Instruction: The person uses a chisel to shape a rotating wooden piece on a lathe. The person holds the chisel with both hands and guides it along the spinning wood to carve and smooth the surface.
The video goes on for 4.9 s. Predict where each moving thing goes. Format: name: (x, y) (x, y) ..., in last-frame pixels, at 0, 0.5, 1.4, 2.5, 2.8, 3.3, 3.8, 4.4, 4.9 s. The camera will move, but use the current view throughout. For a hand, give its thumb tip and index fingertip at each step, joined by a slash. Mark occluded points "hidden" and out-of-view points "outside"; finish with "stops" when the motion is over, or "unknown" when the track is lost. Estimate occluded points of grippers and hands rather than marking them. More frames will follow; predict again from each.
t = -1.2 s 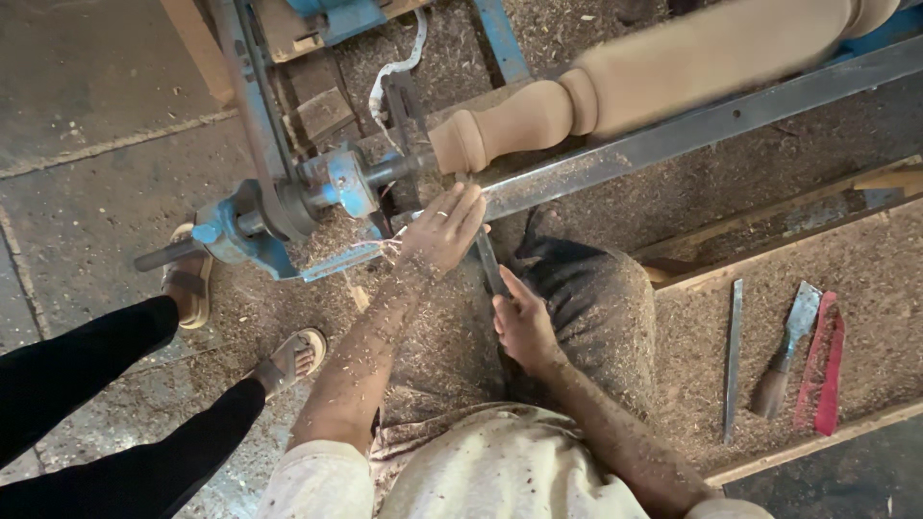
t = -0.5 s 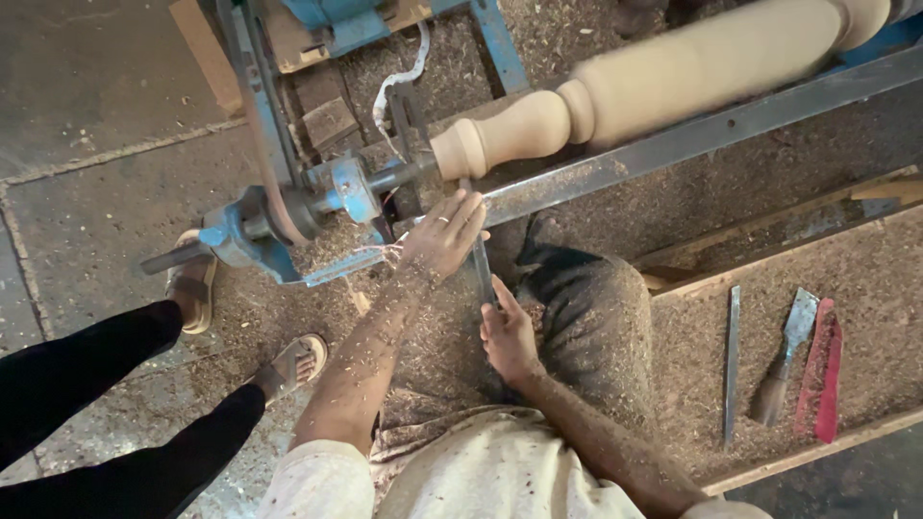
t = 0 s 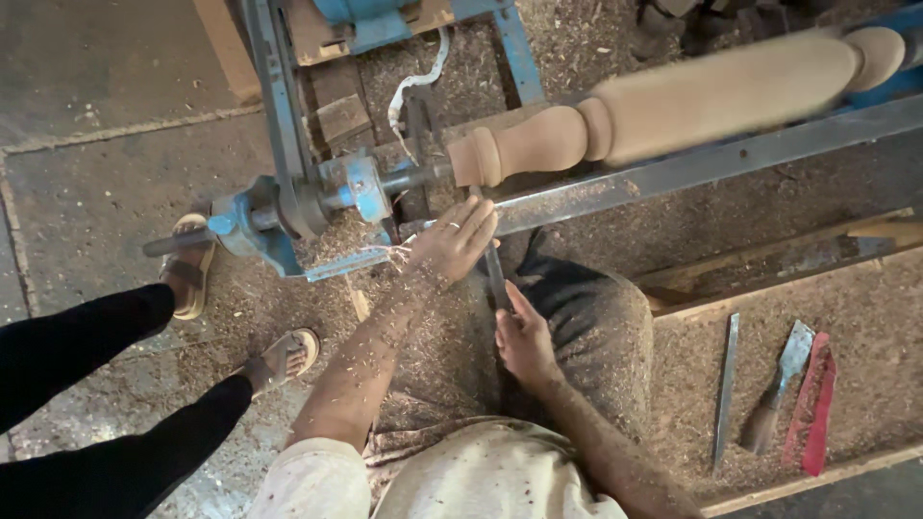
long dark metal chisel: (493, 265) (500, 260) (491, 269) (508, 258) (496, 271) (495, 271) (500, 267) (503, 260) (514, 249)
right hand: (498, 314)/(503, 285) (517, 306)/(512, 276) (492, 315)/(500, 284) (533, 301)/(527, 269) (501, 320)/(503, 284) (496, 321)/(505, 290) (509, 316)/(513, 282) (523, 305)/(519, 273) (548, 294)/(539, 262)

